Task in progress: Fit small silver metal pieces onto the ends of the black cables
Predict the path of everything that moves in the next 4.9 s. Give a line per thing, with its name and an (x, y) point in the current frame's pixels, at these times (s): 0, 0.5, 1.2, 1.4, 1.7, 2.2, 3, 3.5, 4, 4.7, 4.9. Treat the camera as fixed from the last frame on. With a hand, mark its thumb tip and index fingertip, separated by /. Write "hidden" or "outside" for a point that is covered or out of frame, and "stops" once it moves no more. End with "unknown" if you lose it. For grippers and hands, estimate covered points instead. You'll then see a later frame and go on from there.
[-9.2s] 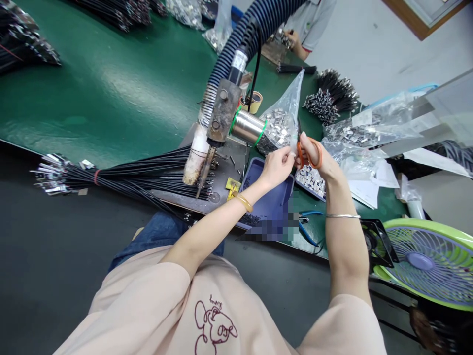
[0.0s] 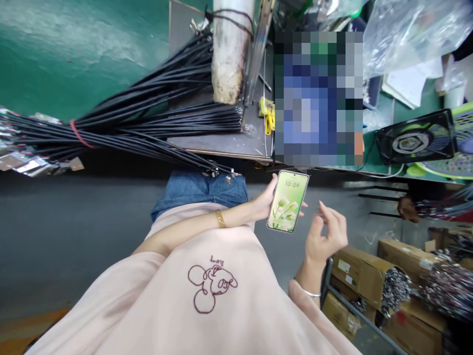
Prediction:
left hand: (273, 177)/(307, 195) (274, 177)/(307, 196) (273, 173)/(301, 185) (270, 174)/(299, 183) (270, 172)/(299, 182) (268, 172)/(298, 182) (269, 175)/(300, 187) (269, 173)/(298, 184) stops
right hand: (309, 217)/(312, 202) (314, 207)/(321, 187) (280, 212)/(300, 188) (273, 212)/(300, 186) (280, 210)/(297, 188) (276, 213)/(297, 189) (296, 206)/(306, 191) (272, 214)/(300, 189) (272, 214)/(299, 188) (287, 212)/(298, 191) (290, 211)/(297, 193)

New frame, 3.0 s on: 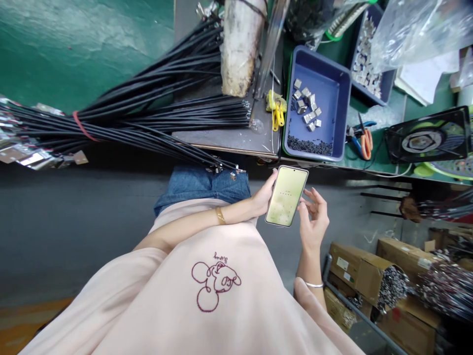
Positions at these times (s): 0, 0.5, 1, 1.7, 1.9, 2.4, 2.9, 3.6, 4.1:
right hand: (301, 203)/(311, 189) (276, 211)/(305, 186) (276, 211)/(304, 186) (291, 209)/(303, 189) (294, 209)/(302, 190) (287, 208)/(304, 189) (287, 229)/(286, 212) (277, 230)/(278, 212) (269, 224)/(272, 206)

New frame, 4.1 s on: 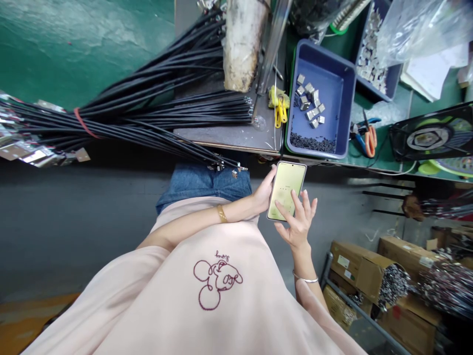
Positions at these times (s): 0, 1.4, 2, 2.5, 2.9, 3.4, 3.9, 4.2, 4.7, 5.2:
smartphone: (287, 191) (287, 194) (287, 194) (289, 196) (289, 199) (287, 199) stops
left hand: (274, 169)/(305, 177) (277, 168)/(307, 183) (276, 170)/(307, 183) (280, 172)/(308, 186) (283, 172)/(307, 193) (282, 173)/(305, 195) (282, 173)/(306, 195) (283, 174)/(306, 197) (282, 174)/(306, 199) (287, 173)/(304, 198)
right hand: (271, 222)/(274, 204) (311, 230)/(302, 208) (334, 223)/(314, 204) (347, 209)/(326, 194) (342, 193)/(331, 185) (333, 188)/(323, 185) (329, 187)/(321, 185) (329, 186)/(320, 184) (328, 186)/(319, 185) (323, 184)/(316, 182)

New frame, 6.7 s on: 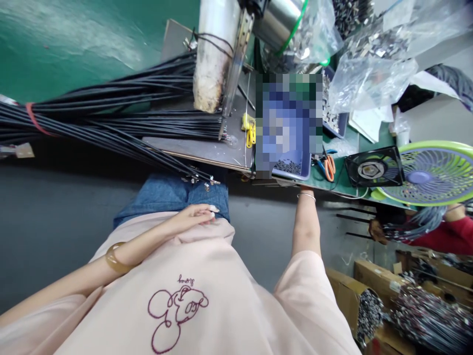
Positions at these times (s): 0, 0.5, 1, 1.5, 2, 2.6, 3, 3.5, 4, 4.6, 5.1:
black cable: hidden hidden hidden hidden hidden (88, 128) (102, 130) (104, 128) (103, 131) (101, 132) (99, 131)
thin solder wire: hidden hidden hidden hidden (302, 140) (286, 111) hidden hidden hidden hidden hidden
small silver metal connector: hidden hidden hidden hidden hidden hidden (262, 162) (221, 153) (220, 155) (230, 151) (228, 149)
left hand: (218, 217)/(218, 215) (205, 215)/(208, 213) (168, 132)/(178, 132) (173, 133)/(183, 134) (202, 171)/(209, 171) (189, 144)/(193, 145) (210, 155)/(209, 152) (217, 157)/(212, 165) (215, 163)/(210, 168) (214, 157)/(209, 160) (214, 155)/(212, 158)

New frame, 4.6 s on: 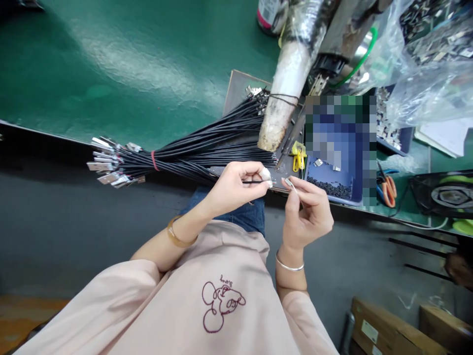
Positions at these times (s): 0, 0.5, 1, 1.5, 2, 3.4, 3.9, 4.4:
small silver metal connector: (287, 183) (286, 182) (280, 185) (277, 173) (275, 174) (274, 175) (278, 179) (279, 174)
left hand: (270, 187)/(265, 189) (270, 185)/(268, 188) (268, 186)/(264, 190) (270, 175)/(267, 183) (270, 174)/(269, 181) (268, 177)/(264, 186) (268, 181)/(264, 193) (269, 177)/(272, 183)
right hand: (291, 193)/(289, 194) (290, 190)/(291, 191) (283, 188)/(284, 187) (277, 183)/(278, 187) (276, 182)/(276, 187) (273, 184)/(272, 189) (282, 182)/(284, 184) (278, 179)/(280, 184)

